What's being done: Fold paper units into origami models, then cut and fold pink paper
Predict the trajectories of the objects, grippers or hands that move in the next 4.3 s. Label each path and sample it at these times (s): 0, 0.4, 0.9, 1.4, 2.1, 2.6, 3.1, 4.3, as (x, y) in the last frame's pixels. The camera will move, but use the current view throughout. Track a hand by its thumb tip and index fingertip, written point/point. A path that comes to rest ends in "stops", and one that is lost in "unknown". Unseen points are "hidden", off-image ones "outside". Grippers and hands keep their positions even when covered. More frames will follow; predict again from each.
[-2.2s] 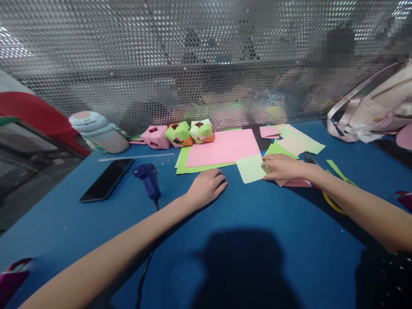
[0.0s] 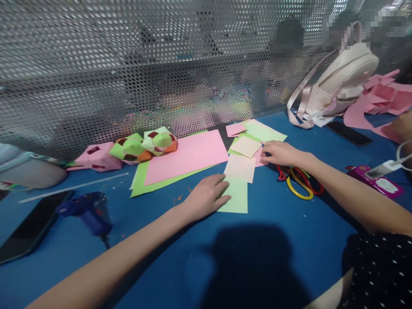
pale green paper square: (234, 196) (233, 191) (241, 183) (235, 163) (228, 152) (219, 190) (207, 240) (207, 240)
peach paper square: (240, 167) (240, 167) (240, 167) (226, 170) (228, 159) (225, 159) (221, 158) (221, 158)
left hand: (230, 198)/(228, 187) (228, 208)/(228, 189) (238, 175)/(235, 173) (213, 186)/(213, 187) (205, 193)/(206, 191) stops
right hand: (261, 161)/(267, 161) (260, 155)/(262, 157) (242, 194)/(231, 168) (237, 185)/(228, 167) (237, 164)/(234, 153) unknown

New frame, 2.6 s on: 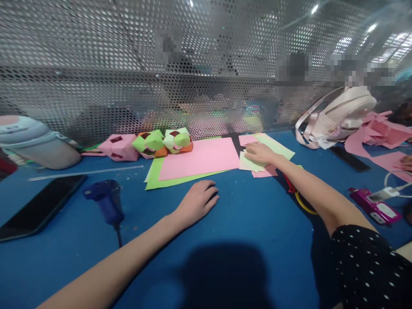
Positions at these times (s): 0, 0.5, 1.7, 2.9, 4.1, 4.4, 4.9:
pale green paper square: (240, 194) (228, 238) stops
peach paper square: (244, 183) (244, 202) stops
stack of green and peach paper squares: hidden hidden (254, 158) (239, 176) (235, 181) (236, 189) (224, 177)
left hand: (218, 196)/(219, 193) (218, 196)/(219, 193) (218, 196)/(219, 193) (228, 184)/(228, 170) (228, 182)/(225, 168) (231, 190)/(233, 176) (224, 179)/(223, 176)

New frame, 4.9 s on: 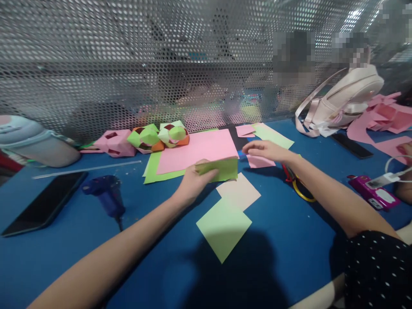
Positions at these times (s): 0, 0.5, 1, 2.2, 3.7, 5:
peach paper square: (239, 191) (239, 191) (239, 191) (239, 191) (241, 192) (206, 174)
stack of green and peach paper squares: (219, 169) (204, 170) (207, 171) (205, 172) (195, 157) (193, 160)
pink paper square: (260, 161) (259, 159) (255, 157) (231, 176) (200, 176) hidden
left hand: (218, 171)/(218, 167) (204, 169)/(203, 162) (204, 171)/(206, 165) (205, 174)/(207, 165) (203, 175)/(202, 166) (202, 172)/(203, 169)
right hand: (248, 154)/(243, 152) (257, 153)/(261, 150) (252, 172)/(253, 170) (240, 148)/(238, 154) (241, 187)/(241, 183) (226, 229)/(212, 212)

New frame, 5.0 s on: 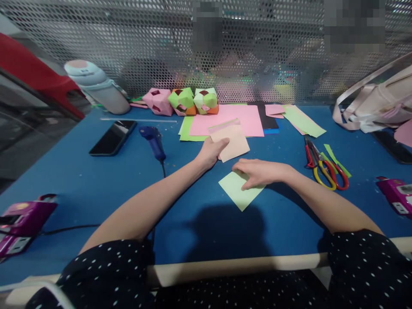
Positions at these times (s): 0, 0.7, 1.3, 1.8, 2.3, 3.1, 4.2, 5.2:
pale green paper square: (241, 190) (237, 190) (234, 180) (241, 155) (243, 140) (241, 145) (243, 149) (281, 130)
peach paper square: (232, 142) (232, 144) (232, 145) (228, 141) (228, 159) hidden hidden hidden
stack of green and peach paper squares: (224, 126) (225, 126) (225, 127) (221, 127) (227, 129) (236, 133) hidden hidden
left hand: (230, 139)/(230, 137) (232, 140)/(231, 140) (231, 140)/(231, 138) (230, 141)/(229, 136) (229, 135)/(238, 137) (233, 147)/(232, 137) (233, 155)/(236, 151) (242, 161)/(243, 154)
right hand: (243, 190)/(233, 175) (245, 202)/(231, 185) (242, 194)/(238, 194) (256, 154)/(241, 152) (238, 161)/(228, 152) (250, 146)/(246, 137) (250, 152)/(249, 147) (286, 127)/(290, 123)

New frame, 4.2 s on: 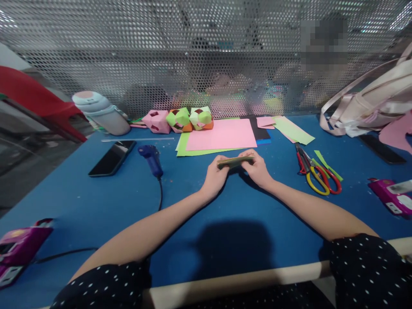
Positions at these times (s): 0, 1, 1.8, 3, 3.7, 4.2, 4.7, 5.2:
pale green paper square: (236, 161) (273, 141) hidden (276, 142) stops
left hand: (228, 167)/(230, 163) (236, 172)/(237, 165) (218, 168)/(223, 164) (206, 156)/(208, 149) (207, 155)/(210, 147) (207, 156)/(211, 150) (205, 154)/(208, 150) (203, 152)/(205, 146)
right hand: (243, 163)/(242, 159) (277, 137)/(280, 133) (261, 141)/(258, 135) (249, 144)/(250, 140) (223, 147)/(223, 143) (216, 146)/(216, 141) unknown

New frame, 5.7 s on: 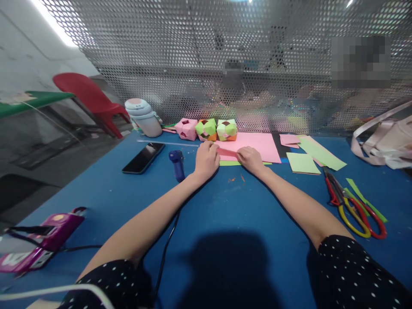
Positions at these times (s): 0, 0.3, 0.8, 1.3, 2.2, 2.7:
left hand: (218, 156)/(221, 150) (222, 157)/(230, 152) (225, 158)/(229, 151) (224, 157)/(228, 149) (221, 157)/(223, 146) (221, 153)/(224, 146)

